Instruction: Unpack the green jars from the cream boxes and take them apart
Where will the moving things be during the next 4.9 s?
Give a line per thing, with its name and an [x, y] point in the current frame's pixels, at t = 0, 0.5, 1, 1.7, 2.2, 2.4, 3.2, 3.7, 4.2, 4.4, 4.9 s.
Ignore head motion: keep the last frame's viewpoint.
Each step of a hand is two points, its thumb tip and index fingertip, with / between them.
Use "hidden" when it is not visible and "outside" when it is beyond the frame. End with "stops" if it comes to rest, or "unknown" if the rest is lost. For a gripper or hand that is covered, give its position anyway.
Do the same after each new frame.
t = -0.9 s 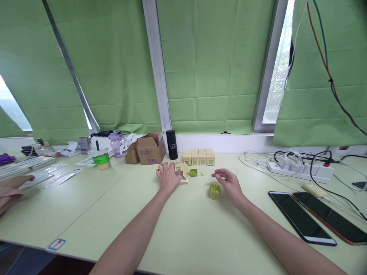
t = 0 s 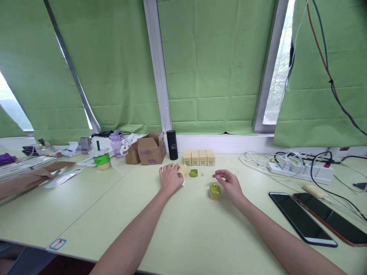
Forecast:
green jar lid: [215, 188] [215, 188] [214, 188] [208, 176] [209, 175] [209, 175] [208, 176] [207, 178] [207, 181] [207, 179] [199, 174]
clear jar body: [215, 196] [215, 196] [215, 195] [209, 182] [211, 181] [211, 181] [209, 182] [211, 181] [211, 184] [213, 182] [222, 167]
left hand: [179, 174]/[179, 168] [203, 185]/[204, 177] [212, 197]/[213, 187] [206, 179]/[203, 173] [203, 179]/[204, 172] [203, 179]/[204, 172] [201, 177]/[202, 172] [202, 176]/[203, 175] [201, 178]/[203, 180] [201, 177]/[202, 179] [194, 171]/[195, 172]
right hand: [216, 175]/[216, 174] [220, 179]/[218, 177] [219, 182]/[216, 179] [211, 181]/[210, 178] [214, 179]/[210, 179] [214, 180]/[209, 180] [212, 182]/[212, 175] [209, 186]/[211, 176] [207, 188]/[208, 177] [208, 187]/[208, 176] [222, 172]/[225, 162]

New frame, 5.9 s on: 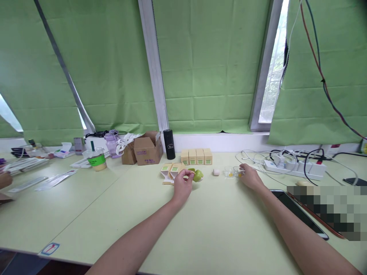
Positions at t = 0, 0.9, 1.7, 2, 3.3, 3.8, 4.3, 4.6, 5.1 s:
green jar lid: [197, 176] [197, 177] [198, 179] [201, 179] [204, 183] stops
left hand: [193, 173]/[194, 175] [196, 173]/[193, 176] [200, 181]/[199, 180] [197, 174]/[196, 175] [204, 176]/[204, 176] [204, 178]/[204, 175] stops
right hand: [244, 177]/[239, 166] [239, 171]/[237, 160] [211, 185]/[200, 180] [208, 183]/[204, 175] [205, 182]/[206, 178] [207, 185]/[204, 175] [207, 186]/[203, 180] stops

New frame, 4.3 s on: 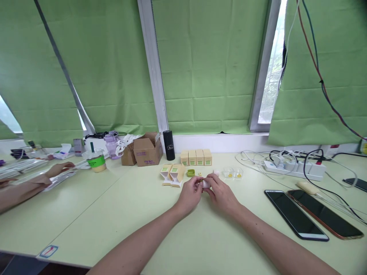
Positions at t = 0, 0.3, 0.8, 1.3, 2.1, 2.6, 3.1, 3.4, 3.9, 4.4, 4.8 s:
green jar lid: [204, 184] [203, 184] [203, 183] [202, 181] [202, 179] [197, 176] stops
white inner pot: [206, 183] [205, 183] [206, 182] [207, 180] [207, 179] [219, 171] [218, 170] [218, 169] [220, 164] [207, 170] [207, 172]
left hand: [204, 183]/[206, 180] [202, 182]/[206, 180] [203, 181]/[205, 178] [207, 185]/[205, 176] [205, 182]/[203, 176] [199, 178]/[197, 172] [200, 178]/[197, 172] [199, 178]/[196, 172] stops
right hand: [207, 187]/[202, 181] [208, 186]/[202, 181] [208, 185]/[203, 181] [206, 181]/[205, 179] [208, 177]/[207, 178] [222, 168]/[217, 171] [220, 169]/[218, 168] [218, 170]/[218, 166] [217, 167]/[219, 159] [212, 172]/[205, 167] [211, 173]/[207, 165]

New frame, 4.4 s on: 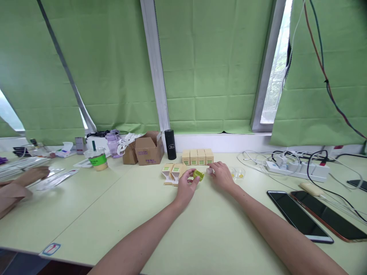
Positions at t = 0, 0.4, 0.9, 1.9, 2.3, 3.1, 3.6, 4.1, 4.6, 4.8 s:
green jar lid: [198, 175] [198, 175] [198, 175] [198, 175] [199, 175] [199, 176] [204, 182] [205, 182] [205, 177] [206, 176]
left hand: [200, 176]/[197, 170] [200, 176]/[196, 171] [200, 177]/[197, 170] [200, 176]/[197, 170] [200, 176]/[197, 170] [201, 177]/[198, 171] [205, 189]/[202, 179] [206, 189]/[201, 180] [208, 181]/[201, 176] [209, 180]/[202, 177]
right hand: [214, 172]/[207, 167] [213, 173]/[209, 165] [214, 174]/[210, 166] [224, 173]/[219, 166] [220, 175]/[216, 166] [217, 174]/[213, 171] [218, 176]/[213, 168] [217, 172]/[212, 164] [213, 186]/[212, 174] [211, 188]/[210, 175]

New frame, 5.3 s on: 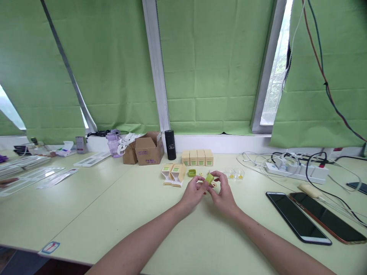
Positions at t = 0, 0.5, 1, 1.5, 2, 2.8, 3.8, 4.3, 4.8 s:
left hand: [209, 181]/[206, 182] [207, 179]/[204, 182] [206, 179]/[202, 179] [205, 185]/[206, 180] [204, 183]/[204, 180] [203, 183]/[203, 184] [206, 186]/[204, 174] [207, 188]/[207, 176] [208, 190]/[211, 179]
right hand: [209, 186]/[211, 175] [209, 186]/[210, 175] [208, 185]/[210, 175] [206, 187]/[206, 178] [208, 187]/[208, 176] [207, 189]/[208, 177] [210, 184]/[211, 171] [213, 187]/[208, 176] [215, 185]/[208, 185]

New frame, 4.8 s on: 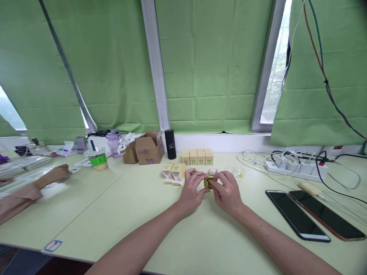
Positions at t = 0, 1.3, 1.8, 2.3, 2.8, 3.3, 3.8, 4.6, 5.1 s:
green jar lid: [208, 183] [209, 183] [208, 183] [208, 183] [200, 176] [193, 169] stops
left hand: [208, 188]/[210, 177] [207, 187]/[211, 178] [207, 187]/[210, 178] [207, 187]/[209, 178] [199, 180]/[199, 171] [194, 175]/[190, 165] [194, 175]/[190, 166] [194, 173]/[189, 165] [191, 167]/[191, 172]
right hand: [215, 184]/[208, 184] [215, 183]/[211, 187] [215, 184]/[212, 188] [215, 184]/[211, 189] [213, 183]/[209, 186] [211, 171]/[207, 173] [207, 174]/[204, 171] [205, 173]/[203, 174] [206, 191]/[203, 192]

